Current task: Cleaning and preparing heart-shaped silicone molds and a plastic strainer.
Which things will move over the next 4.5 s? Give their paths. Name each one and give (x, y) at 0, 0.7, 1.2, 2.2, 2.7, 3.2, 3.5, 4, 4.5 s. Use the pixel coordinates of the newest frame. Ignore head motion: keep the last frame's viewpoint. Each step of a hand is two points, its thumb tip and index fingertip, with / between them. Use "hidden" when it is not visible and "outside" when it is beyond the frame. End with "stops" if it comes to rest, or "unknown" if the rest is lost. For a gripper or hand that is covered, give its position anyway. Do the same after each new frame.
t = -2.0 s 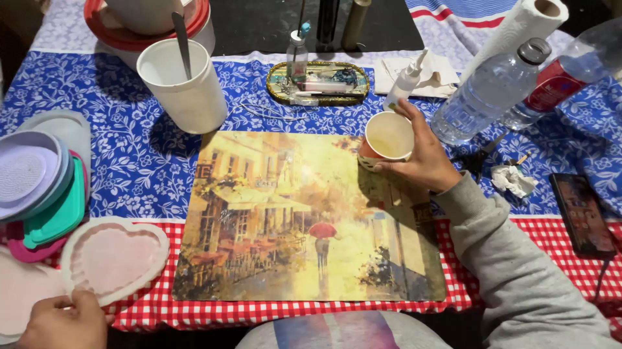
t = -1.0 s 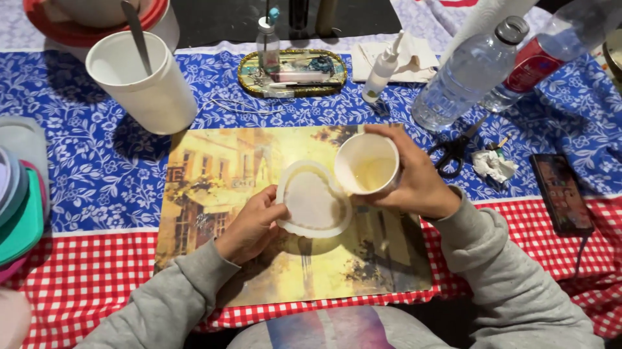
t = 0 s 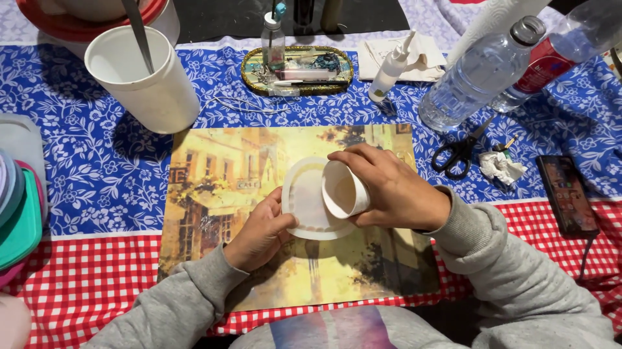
translucent heart-shaped silicone mold: (315, 199) (317, 201) (316, 201) (308, 201) (311, 200) (304, 200) (303, 200) (289, 194) (302, 197)
printed paper cup: (346, 190) (349, 188) (351, 182) (381, 100) (346, 91) stops
left hand: (296, 220)/(305, 186) (297, 223)/(306, 188) (297, 223)/(307, 187) (286, 226)/(299, 185) (272, 187)/(298, 178) (266, 183)/(293, 175) (274, 198)/(295, 184) (227, 179)/(280, 167) (249, 183)/(296, 177)
right hand: (359, 223)/(333, 155) (361, 222)/(335, 154) (363, 217)/(337, 146) (366, 125)/(401, 64) (328, 111)/(364, 62) (353, 148)/(358, 111) (306, 265)/(295, 195) (296, 260)/(288, 194) (283, 231)/(273, 191)

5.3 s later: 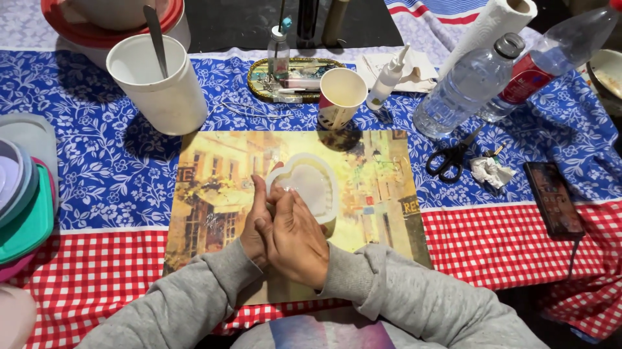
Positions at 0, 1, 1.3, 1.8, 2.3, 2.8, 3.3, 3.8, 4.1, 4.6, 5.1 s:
translucent heart-shaped silicone mold: (304, 188) (303, 189) (298, 182) (305, 185) (307, 193) (308, 194) (302, 192) (303, 195) (306, 195) (308, 199) (313, 200)
left hand: (253, 175)/(287, 162) (262, 175)/(289, 161) (258, 174)/(280, 156) (265, 177)/(286, 157) (257, 177)/(285, 164) (281, 183)/(286, 161) stops
right hand: (258, 220)/(275, 180) (321, 200)/(325, 176) (306, 211)/(316, 177) (291, 223)/(297, 178) (265, 232)/(281, 192) (296, 255)/(285, 225) (295, 200)/(303, 166) (297, 198)/(290, 173) (293, 199)/(297, 172) (297, 205)/(300, 175) (280, 227)/(290, 188)

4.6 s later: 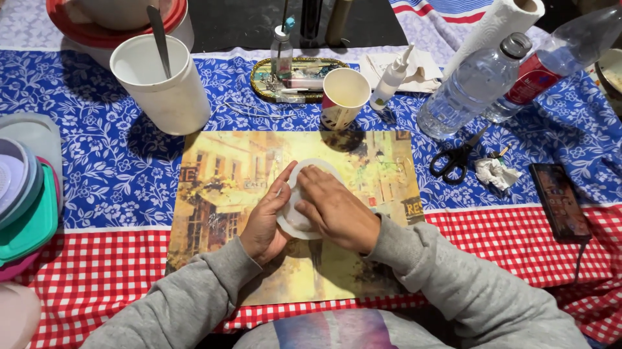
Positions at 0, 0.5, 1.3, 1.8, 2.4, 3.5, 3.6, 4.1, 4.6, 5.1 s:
left hand: (286, 185)/(297, 163) (283, 183)/(297, 164) (274, 178)/(291, 160) (266, 176)/(284, 158) (265, 176)/(285, 158) (266, 175)/(289, 168) (265, 174)/(288, 168) (267, 174)/(291, 167) (271, 173)/(298, 170) (279, 179)/(301, 169)
right hand: (299, 205)/(302, 175) (282, 226)/(292, 188) (299, 210)/(313, 170) (278, 237)/(290, 200) (291, 251)/(279, 210) (322, 236)/(313, 225) (329, 232)/(327, 226) (330, 230)/(328, 222) (347, 226)/(334, 209) (314, 226)/(304, 186)

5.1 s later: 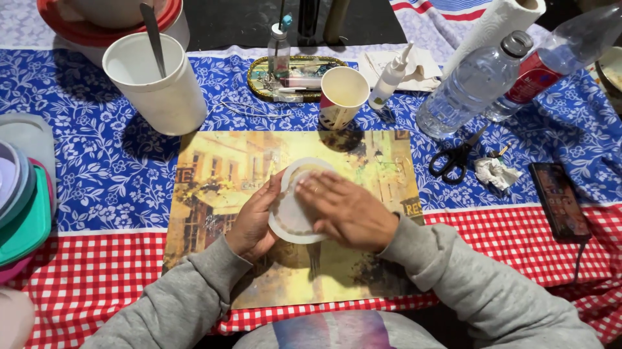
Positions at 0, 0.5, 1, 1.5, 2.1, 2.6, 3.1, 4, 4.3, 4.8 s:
translucent heart-shaped silicone mold: (304, 201) (308, 202) (309, 202) (311, 204) (310, 202) (312, 203) (315, 200) (303, 188) (308, 194) (305, 198)
left hand: (276, 178)/(298, 168) (279, 179)/(300, 167) (280, 181)/(300, 167) (280, 182)/(300, 170) (280, 182)/(299, 173) (280, 184)/(299, 176) (277, 183)/(297, 178) (265, 180)/(277, 160) (272, 181)/(282, 165) (275, 172)/(297, 169)
right hand: (312, 226)/(301, 185) (293, 224)/(296, 179) (293, 222)/(300, 180) (285, 226)/(306, 180) (290, 213)/(320, 178) (282, 209)/(296, 179) (287, 240)/(281, 212) (282, 228)/(288, 227) (303, 246)/(307, 233) (322, 236)/(323, 227)

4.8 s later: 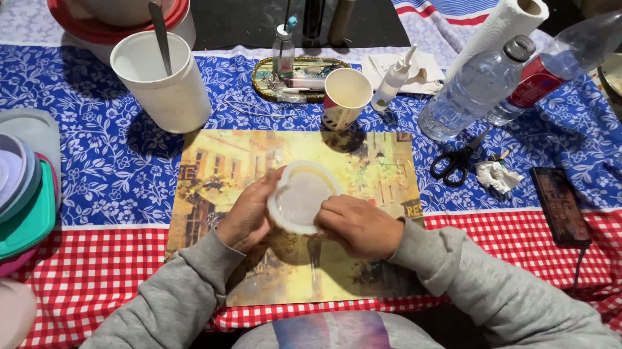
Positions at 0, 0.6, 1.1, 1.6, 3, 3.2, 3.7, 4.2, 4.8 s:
translucent heart-shaped silicone mold: (305, 197) (309, 194) (313, 203) (310, 209) (317, 220) (316, 223) (318, 219) (314, 214) (308, 211)
left hand: (276, 171)/(298, 168) (273, 176)/(305, 178) (271, 176)/(304, 177) (272, 175)/(307, 180) (272, 183)/(315, 193) (274, 182)/(317, 194) (277, 182)/(315, 193) (269, 179)/(314, 189) (264, 172)/(312, 181)
right hand: (322, 234)/(323, 225) (304, 243)/(306, 229) (332, 252)/(331, 235) (346, 238)/(347, 219) (298, 248)/(287, 202) (304, 250)/(288, 211) (293, 236)/(299, 191) (306, 274)/(288, 229) (333, 228)/(346, 214)

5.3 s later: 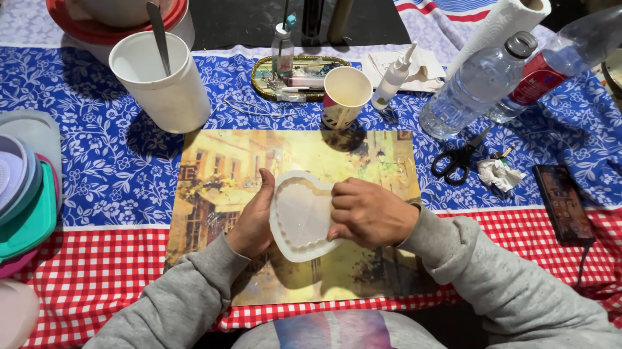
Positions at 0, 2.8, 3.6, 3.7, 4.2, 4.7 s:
lavender plastic strainer: (9, 174) (2, 180) (253, 184) (250, 180) (271, 155) (299, 201)
light blue plastic strainer: (34, 184) (50, 140) (13, 177) stops
left hand: (264, 171)/(311, 179) (6, 256)/(13, 244) (205, 207)/(204, 195) (205, 200)/(204, 192) (242, 184)/(240, 144) (264, 207)/(280, 183)
right hand: (329, 240)/(348, 225) (308, 233)/(296, 197) (318, 255)/(298, 217) (322, 237)/(311, 195) (319, 246)/(301, 219) (311, 230)/(296, 173)

